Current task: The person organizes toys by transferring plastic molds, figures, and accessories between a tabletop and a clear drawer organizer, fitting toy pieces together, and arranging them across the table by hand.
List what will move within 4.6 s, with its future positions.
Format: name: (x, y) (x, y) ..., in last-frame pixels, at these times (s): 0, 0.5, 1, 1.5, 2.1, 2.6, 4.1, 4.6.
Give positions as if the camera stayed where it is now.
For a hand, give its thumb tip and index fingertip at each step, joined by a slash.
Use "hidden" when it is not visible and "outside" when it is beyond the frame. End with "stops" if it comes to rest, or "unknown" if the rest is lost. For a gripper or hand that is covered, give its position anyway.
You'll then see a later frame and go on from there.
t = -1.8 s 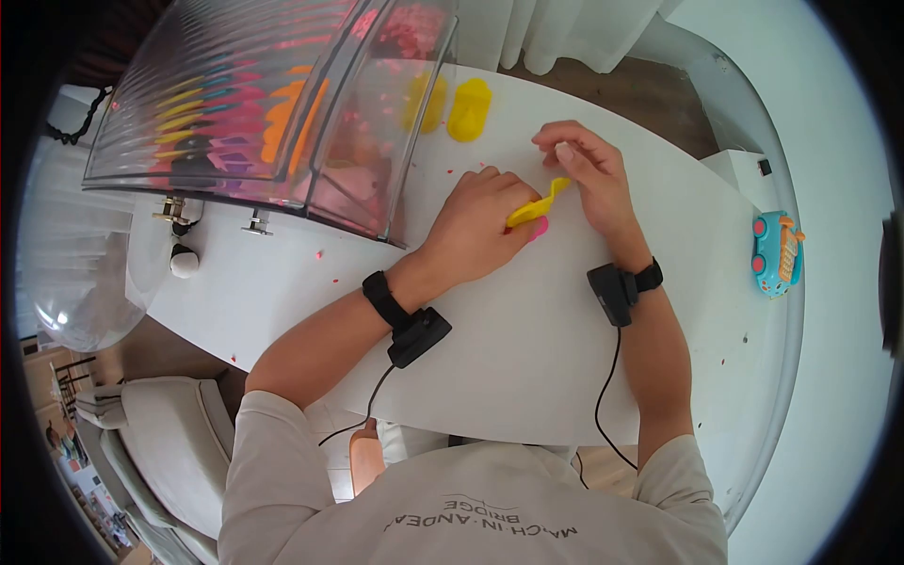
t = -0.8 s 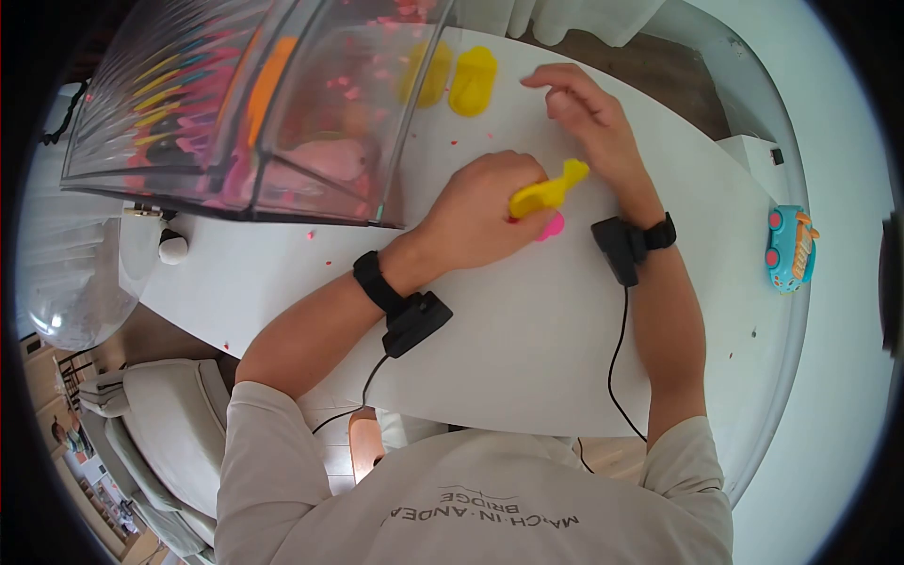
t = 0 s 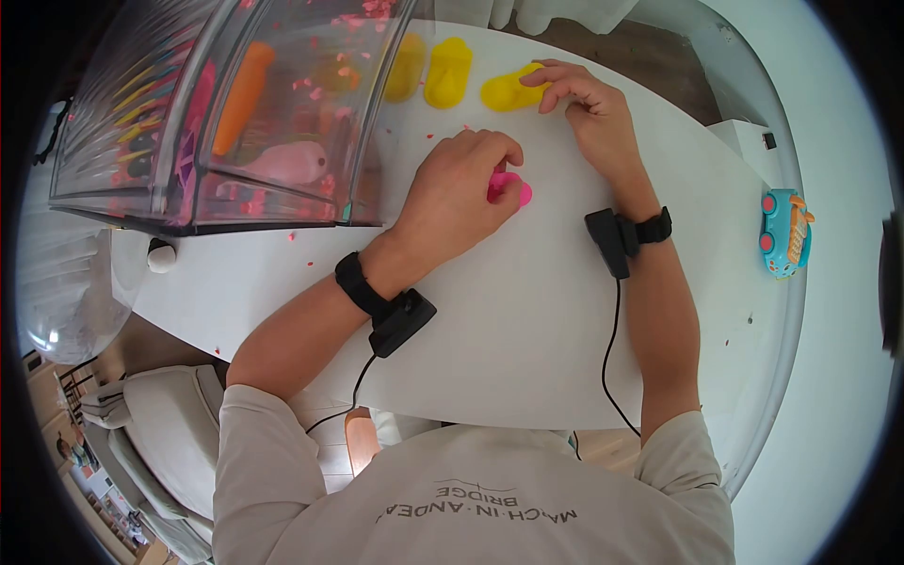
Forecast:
yellow plastic mold: (514, 89) (503, 80) (489, 81) stops
pink plastic mold: hidden hidden hidden hidden hidden (509, 156) (546, 161) (549, 141)
left hand: (512, 183)/(506, 155) (513, 187)/(505, 176) (510, 185)/(506, 178) (512, 186)/(505, 179) (510, 185)/(507, 174) (525, 181)/(506, 119) (533, 198)/(526, 151) (514, 176)/(514, 148)
right hand: (570, 110)/(548, 101) (501, 113)/(496, 89) (494, 118)/(493, 91) (492, 114)/(489, 88) (493, 114)/(489, 87) (545, 146)/(526, 122) (566, 150)/(553, 104) (547, 156)/(555, 127)

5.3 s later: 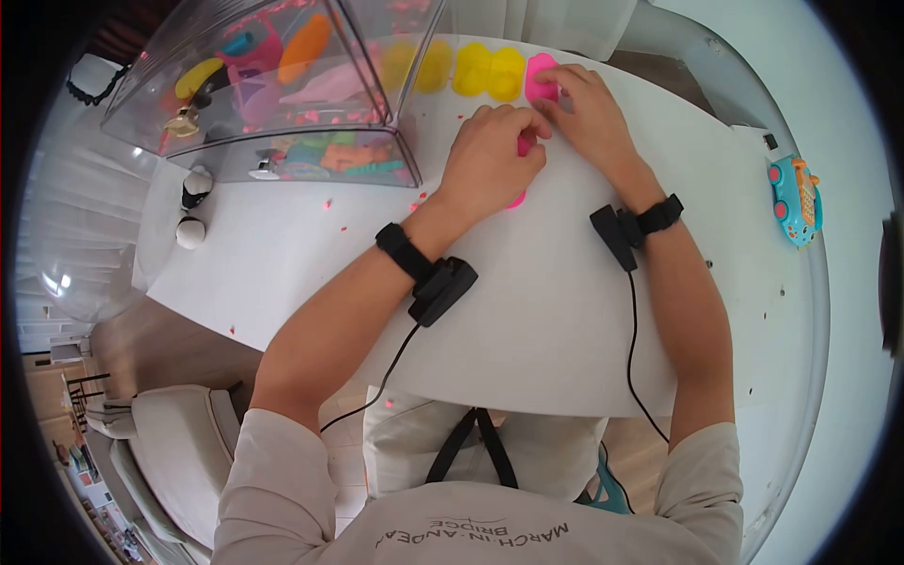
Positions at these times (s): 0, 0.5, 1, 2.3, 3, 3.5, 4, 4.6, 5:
pink plastic mold: (520, 177) (522, 174) (521, 175) (586, 115) (578, 90) (573, 89) stops
left hand: (534, 153)/(538, 138) (532, 154)/(537, 141) (531, 154)/(536, 142) (535, 120)/(540, 109) (540, 128)/(548, 122) (539, 129)/(547, 124) (540, 129)/(547, 131) (541, 142)/(548, 143) (301, 201)/(316, 190)
right hand: (539, 103)/(541, 81) (535, 103)/(541, 80) (537, 105)/(541, 84) (588, 105)/(596, 85) (576, 120)/(577, 99) (568, 122)/(573, 101) unknown

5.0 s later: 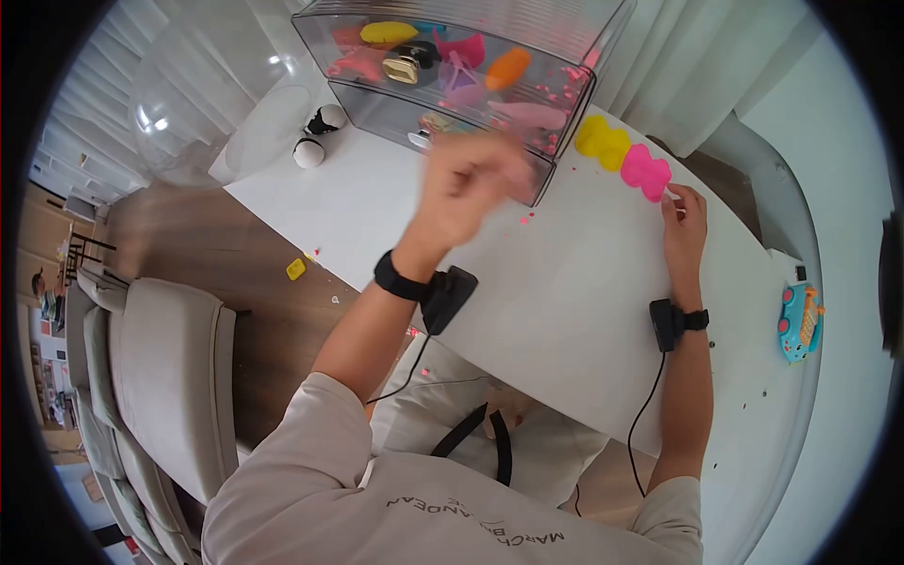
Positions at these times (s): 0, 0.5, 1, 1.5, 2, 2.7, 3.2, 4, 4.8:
clear drawer with gold handle: (441, 68) (436, 84) (410, 109) stops
black round lid: (414, 59) (414, 59) (414, 59) (414, 59) (414, 59) (435, 133) (462, 141) (459, 136) (423, 98)
orange star-shaped toy: hidden hidden hidden hidden hidden hidden (421, 105) (428, 108) (433, 63)
pink half-round toy piece: (460, 49) (460, 49) (460, 49) (460, 49) (460, 49) hidden hidden hidden (483, 102)
left hand: (514, 182)/(521, 180) (407, 66)/(392, 67) (329, 113)/(313, 109) (338, 139)/(338, 138) (343, 138)/(342, 136) (351, 136)/(347, 135) stops
right hand: (666, 197)/(670, 184) (677, 199)/(676, 188) (675, 200)/(676, 191) (659, 35)/(651, 25) (316, 97)/(299, 92) (399, 137)/(360, 102) (446, 157)/(423, 96) (461, 125)/(412, 113) (535, 64)/(483, 49)

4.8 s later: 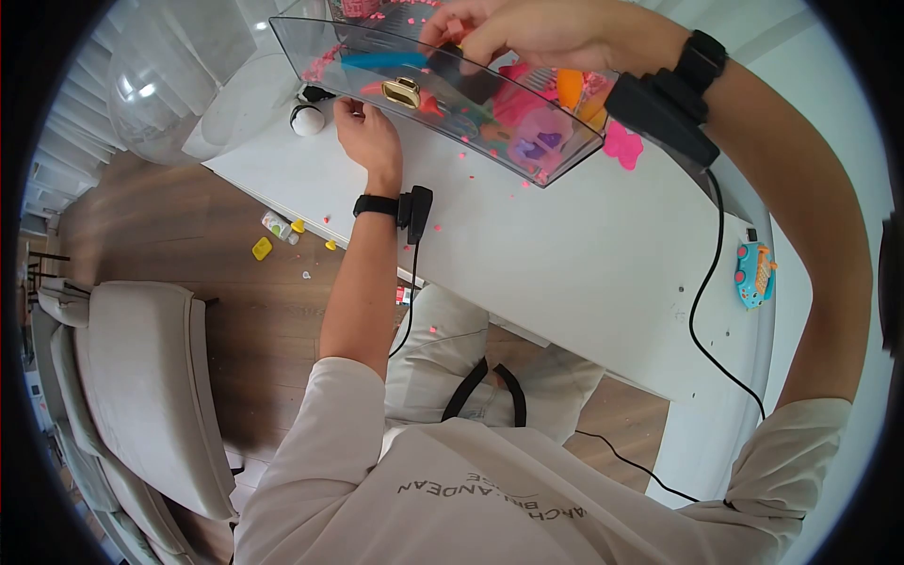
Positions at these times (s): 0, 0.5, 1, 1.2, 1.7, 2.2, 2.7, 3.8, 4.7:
black round lid: (463, 73) (496, 63) (685, 49) (712, 167) (617, 212) (632, 217) stops
orange star-shaped toy: (480, 44) (485, 21) (559, 113) (579, 145) (613, 209) (628, 198) hidden (674, 166) (649, 178)
pink half-round toy piece: (523, 85) (581, 68) (628, 59) (680, 181) (661, 207) (648, 224) (642, 251) stops
left hand: (366, 103)/(361, 102) (369, 101)/(364, 103) (387, 119)/(388, 117) (463, 147)/(470, 149) (558, 189)/(570, 197) (639, 209)/(644, 178) (633, 184)/(633, 174) (621, 138)/(624, 154) (626, 158)/(628, 167)
right hand: (582, 66)/(532, 42) (631, 48)/(589, 17) (727, 85)/(698, 46) (734, 174)/(702, 130) (612, 230)/(619, 203) (641, 235)/(644, 194) (658, 240)/(655, 212) (682, 173)/(681, 167) (665, 179)/(664, 171)

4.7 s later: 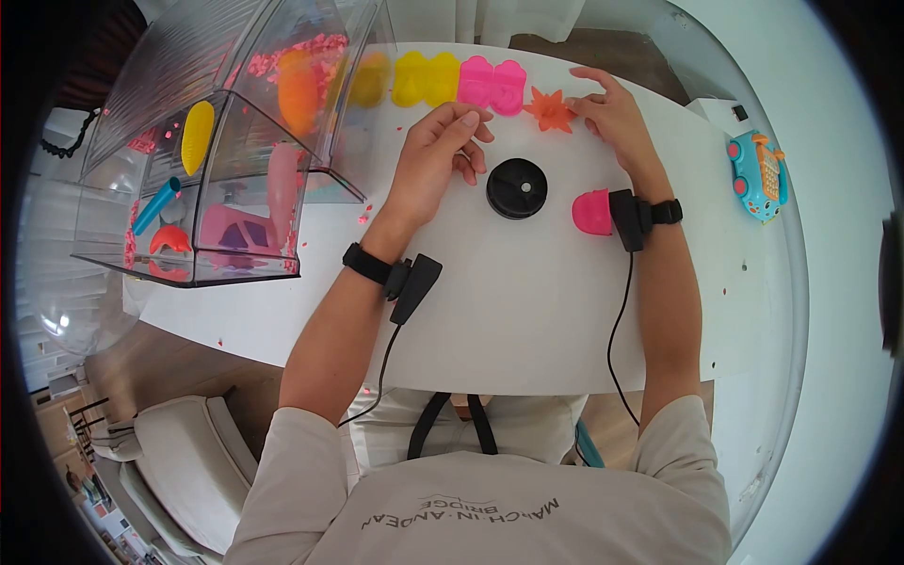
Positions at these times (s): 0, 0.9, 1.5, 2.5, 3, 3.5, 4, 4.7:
orange star-shaped toy: (551, 110) (546, 96) (544, 95) stops
right hand: (573, 102)/(570, 91) (575, 94)/(569, 96) (572, 99)/(565, 91) (550, 114)/(554, 86) (549, 118)/(558, 101) (551, 115)/(558, 95) (553, 111)/(554, 81) (528, 207)/(506, 160)

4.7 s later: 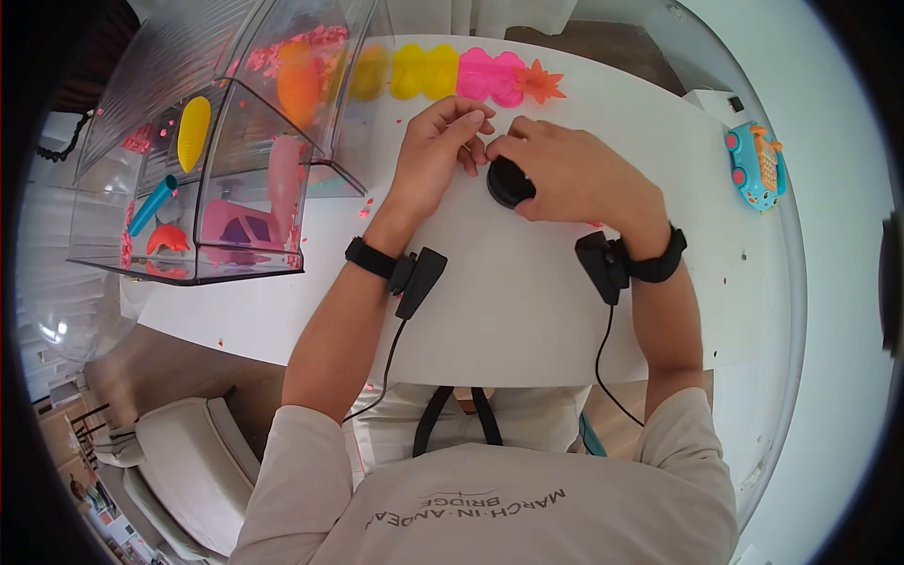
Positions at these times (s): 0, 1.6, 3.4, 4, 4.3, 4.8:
black round lid: (511, 181) (583, 90) stops
pink half-round toy piece: (587, 201) (587, 201) (622, 102) (616, 105) stops
right hand: (532, 197)/(509, 150) (592, 107)/(604, 71) (641, 100)/(629, 84) outside (100, 129)/(99, 110) (185, 233)/(187, 230)

